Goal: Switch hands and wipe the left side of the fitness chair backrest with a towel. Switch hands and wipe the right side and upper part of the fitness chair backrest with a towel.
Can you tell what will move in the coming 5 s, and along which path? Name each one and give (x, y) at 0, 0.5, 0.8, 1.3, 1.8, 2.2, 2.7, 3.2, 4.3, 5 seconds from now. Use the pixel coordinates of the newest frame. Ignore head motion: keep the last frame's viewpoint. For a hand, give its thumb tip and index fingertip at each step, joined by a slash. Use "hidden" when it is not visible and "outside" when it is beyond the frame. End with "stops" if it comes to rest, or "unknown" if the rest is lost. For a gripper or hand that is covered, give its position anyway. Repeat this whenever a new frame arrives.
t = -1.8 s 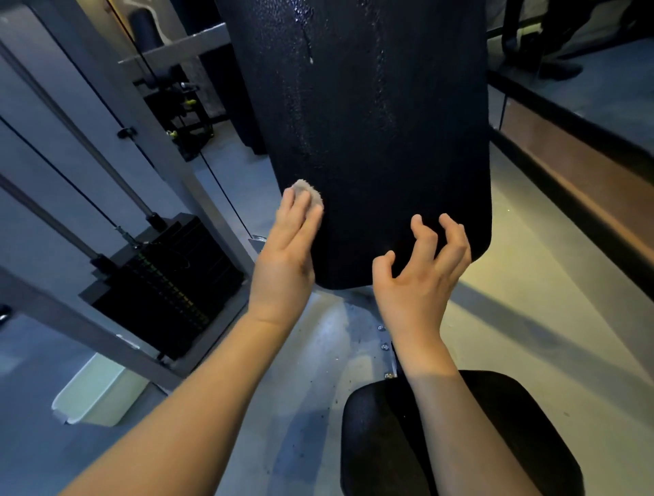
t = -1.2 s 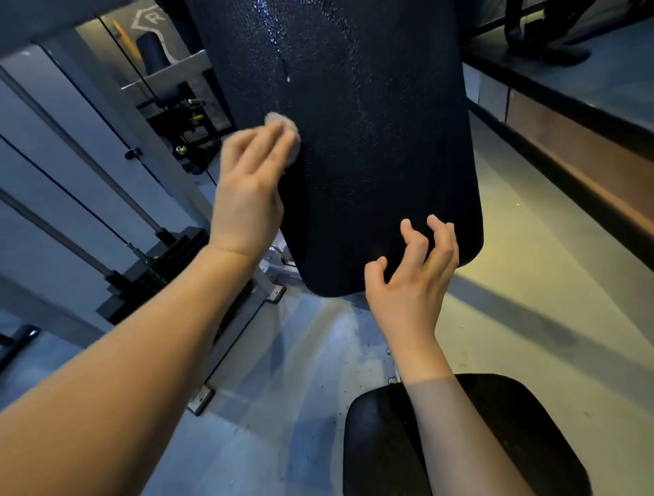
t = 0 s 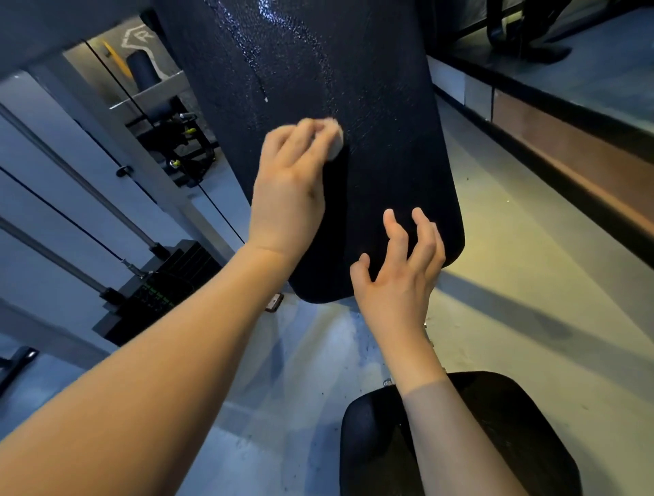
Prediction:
small beige towel: (335, 139) (365, 140) (379, 132) (402, 159) (374, 243) (384, 197) (400, 97) (389, 151) (366, 150) (378, 103)
left hand: (318, 151)/(330, 130) (351, 167)/(369, 157) (355, 159)/(375, 149) (379, 186)/(398, 169) (372, 234)/(375, 220) (343, 231)/(373, 201) (324, 224)/(254, 162) (332, 239)/(260, 165) (328, 240)/(229, 185) (320, 238)/(237, 205)
right hand: (373, 256)/(394, 216) (376, 259)/(395, 218) (392, 258)/(396, 215) (411, 260)/(403, 230) (415, 236)/(402, 228) (377, 208)/(370, 192) (411, 125)/(406, 116) (408, 169)/(395, 150) (383, 160)/(370, 127) (387, 108)/(390, 68)

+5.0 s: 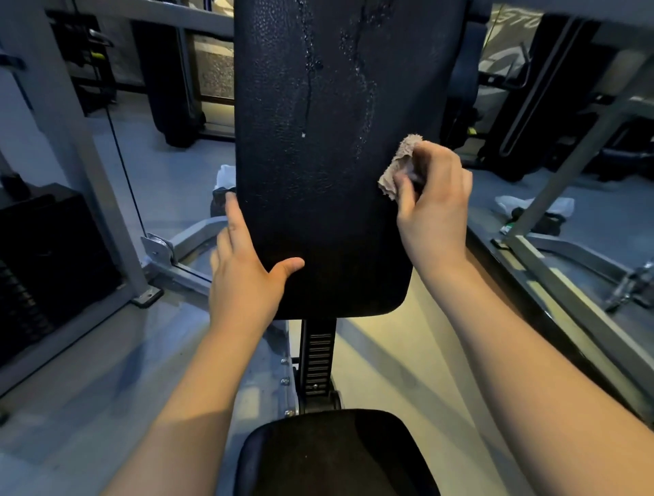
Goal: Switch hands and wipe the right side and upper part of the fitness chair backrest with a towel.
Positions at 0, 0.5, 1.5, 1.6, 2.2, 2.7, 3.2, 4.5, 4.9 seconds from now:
small beige towel: (400, 167) (323, 172) (293, 131) (256, 164) (282, 83) (234, 124) (245, 163) (412, 105) (391, 96)
left hand: (299, 256)/(228, 192) (290, 262)/(225, 193) (283, 259)/(226, 190) (283, 260)/(228, 192) (281, 258)/(222, 192) (279, 256)/(227, 201) (278, 254)/(239, 199) (278, 125)/(228, 114) (270, 136)/(237, 115)
right hand: (406, 175)/(420, 147) (336, 174)/(334, 156) (298, 148)/(300, 127) (269, 174)/(269, 154) (298, 91)/(299, 75) (251, 139)/(244, 121) (265, 173)/(258, 159) (417, 134)/(424, 103) (386, 123)/(387, 107)

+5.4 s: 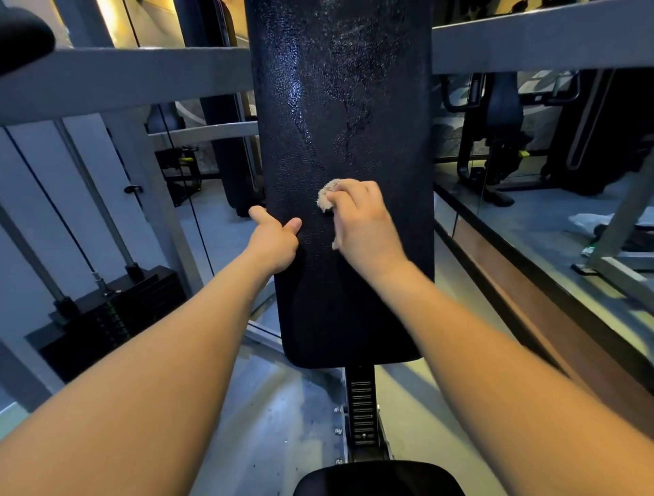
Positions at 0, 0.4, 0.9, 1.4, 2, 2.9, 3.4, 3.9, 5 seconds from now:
small beige towel: (327, 195) (326, 191) (396, 159) (411, 186) (442, 206) (437, 155) (442, 93) (419, 76) (399, 106)
right hand: (341, 221)/(333, 204) (348, 208)/(335, 198) (414, 176)/(399, 167) (423, 213)/(420, 197) (439, 206)/(433, 214) (420, 162)/(424, 152) (433, 94)/(429, 104) (432, 90)/(422, 81) (396, 122)/(417, 103)

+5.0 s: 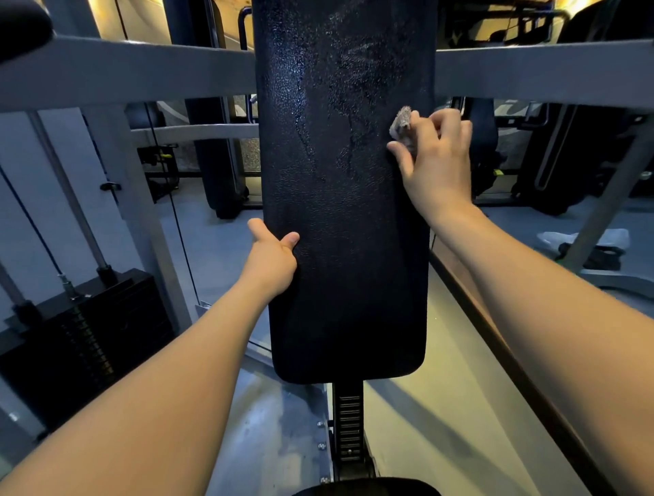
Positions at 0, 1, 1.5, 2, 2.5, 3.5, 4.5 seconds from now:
small beige towel: (403, 126) (402, 101) (396, 112) (319, 154) (292, 176) (295, 99) (253, 181)
right hand: (399, 141)/(420, 124) (401, 104)/(414, 98) (398, 108)/(413, 107) (327, 161)/(335, 158) (313, 183)/(317, 177) (300, 98)/(316, 99) (284, 197)/(277, 186)

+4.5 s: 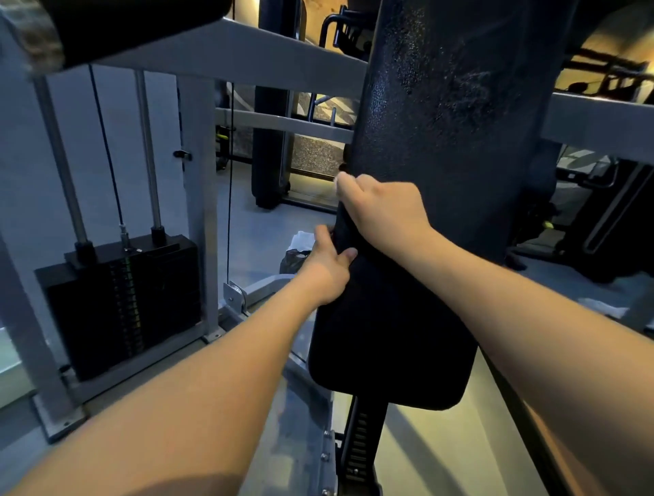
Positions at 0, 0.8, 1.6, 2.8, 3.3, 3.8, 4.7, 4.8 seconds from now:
small beige towel: (337, 181) (343, 181) (373, 84) (361, 143) (332, 281) (379, 138) (420, 143) (432, 154)
left hand: (348, 248)/(335, 234) (337, 168)/(334, 177) (370, 100)/(365, 86) (358, 151)/(355, 138) (334, 282)/(331, 266) (376, 177)/(394, 148) (419, 174)/(437, 148) (415, 156)/(434, 139)
right hand: (363, 203)/(359, 191) (392, 184)/(396, 194) (392, 213)/(400, 197) (392, 214)/(399, 196) (392, 214)/(400, 197) (431, 248)/(438, 224) (449, 248)/(449, 230) (449, 222)/(450, 211)

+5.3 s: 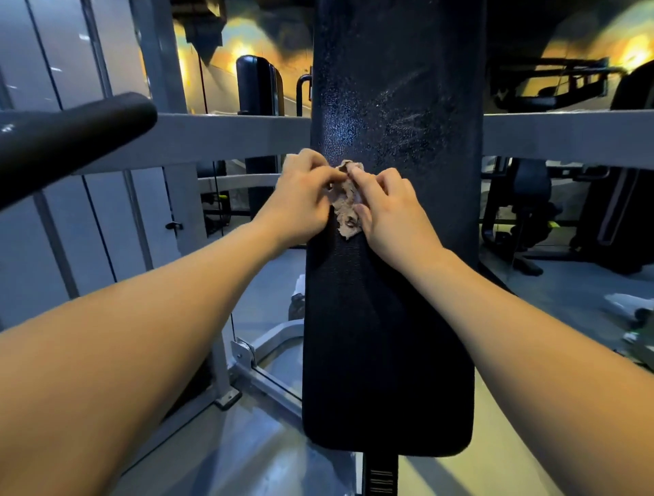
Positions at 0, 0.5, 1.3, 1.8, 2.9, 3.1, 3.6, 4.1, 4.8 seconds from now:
small beige towel: (346, 200) (344, 188) (392, 164) (433, 149) (379, 177) (386, 170) (385, 172) (354, 162) (472, 150)
left hand: (323, 194)/(340, 180) (308, 180)/(317, 199) (305, 186)/(320, 213) (306, 187)/(320, 215) (305, 185)/(320, 212) (304, 186)/(318, 211) (305, 186)/(315, 207) (304, 185)/(318, 209) (306, 186)/(319, 214)
right hand: (358, 208)/(358, 169) (357, 197)/(355, 190) (398, 182)/(404, 179) (439, 154)/(446, 147) (380, 186)/(393, 171) (377, 180)/(403, 160) (383, 177)/(402, 177) (366, 171)/(375, 170) (493, 140)/(500, 146)

